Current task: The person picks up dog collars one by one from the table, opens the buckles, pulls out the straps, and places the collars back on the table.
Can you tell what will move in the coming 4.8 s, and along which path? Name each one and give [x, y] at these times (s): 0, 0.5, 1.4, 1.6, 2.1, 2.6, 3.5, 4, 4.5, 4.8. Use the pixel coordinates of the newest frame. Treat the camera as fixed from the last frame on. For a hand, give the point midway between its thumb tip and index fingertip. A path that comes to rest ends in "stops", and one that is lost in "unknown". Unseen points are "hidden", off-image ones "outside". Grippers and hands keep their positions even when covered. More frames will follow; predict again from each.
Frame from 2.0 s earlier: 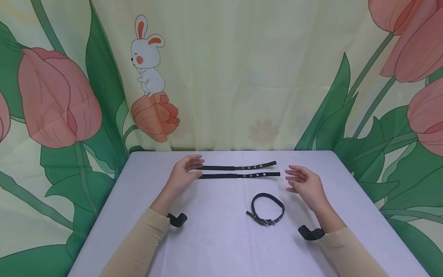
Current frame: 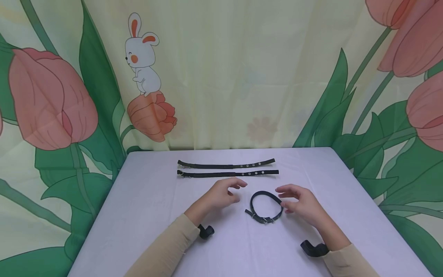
dark green dog collar: [265, 193] [265, 193] [265, 193] [264, 193] [264, 190] [262, 189] [260, 185] [259, 187] [257, 192] [255, 195]
left hand: [245, 193] [250, 200] [255, 208] [255, 210] [255, 212] [256, 209] [256, 202] [257, 197] [255, 193] [254, 192]
right hand: [282, 197] [281, 204] [277, 214] [276, 216] [275, 215] [274, 211] [274, 202] [273, 197] [271, 194] [271, 193]

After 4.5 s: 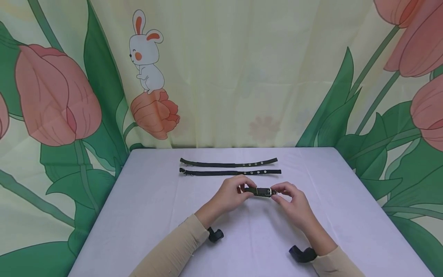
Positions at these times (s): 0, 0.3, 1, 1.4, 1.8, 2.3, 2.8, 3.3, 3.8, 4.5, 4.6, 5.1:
dark green dog collar: [259, 191] [257, 194] [253, 201] [251, 201] [250, 201] [249, 200] [247, 199] [246, 198] [244, 199] [241, 201] stops
left hand: [257, 192] [256, 191] [254, 186] [252, 186] [252, 186] [253, 187] [250, 186] [250, 186] [248, 186] stops
right hand: [273, 193] [273, 192] [268, 188] [265, 187] [262, 187] [260, 186] [258, 185] stops

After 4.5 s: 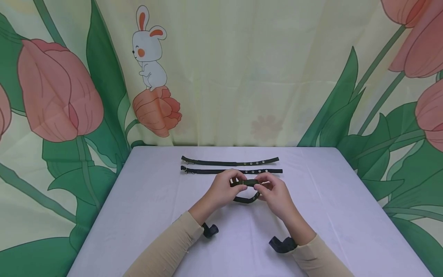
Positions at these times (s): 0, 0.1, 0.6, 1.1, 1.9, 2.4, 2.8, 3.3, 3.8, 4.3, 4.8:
right hand: [257, 183] [257, 183] [258, 182] [259, 180] [256, 180] [256, 178] [257, 177] [257, 176] [257, 175] [255, 175] [253, 175]

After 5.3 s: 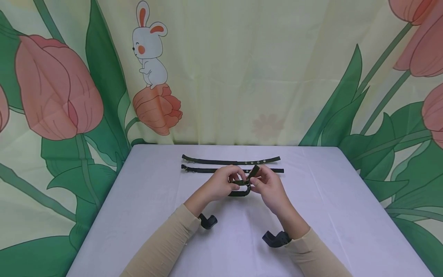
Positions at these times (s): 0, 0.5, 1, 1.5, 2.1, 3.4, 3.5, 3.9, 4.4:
left hand: [244, 186] [245, 184] [243, 185] [243, 185] [244, 182] [239, 175] stops

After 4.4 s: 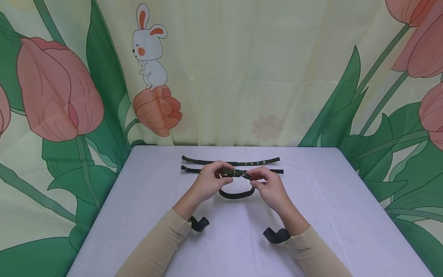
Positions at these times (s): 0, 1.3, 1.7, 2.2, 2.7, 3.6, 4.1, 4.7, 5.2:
dark green dog collar: [235, 196] [237, 198] [238, 199] [236, 198] [236, 195] [234, 191] [233, 191] [233, 188] [232, 186]
left hand: [237, 175] [231, 173] [228, 170] [221, 169] [216, 167] [208, 164] [205, 164] [201, 164] [196, 165]
right hand: [251, 178] [254, 177] [258, 176] [262, 173] [266, 170] [270, 168] [272, 166] [275, 169] [277, 169]

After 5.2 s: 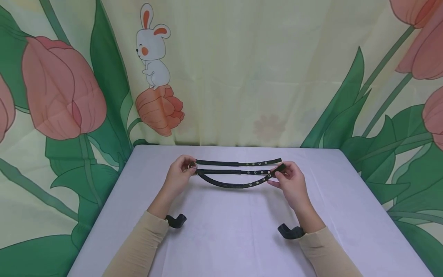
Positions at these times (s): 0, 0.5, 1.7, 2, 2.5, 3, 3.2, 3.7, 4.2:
left hand: [197, 165] [194, 167] [190, 168] [188, 168] [188, 171] [186, 171] [185, 172] [183, 171] [181, 171]
right hand: [279, 170] [283, 169] [291, 168] [291, 169] [290, 172] [288, 174] [288, 175] [290, 175] [293, 177]

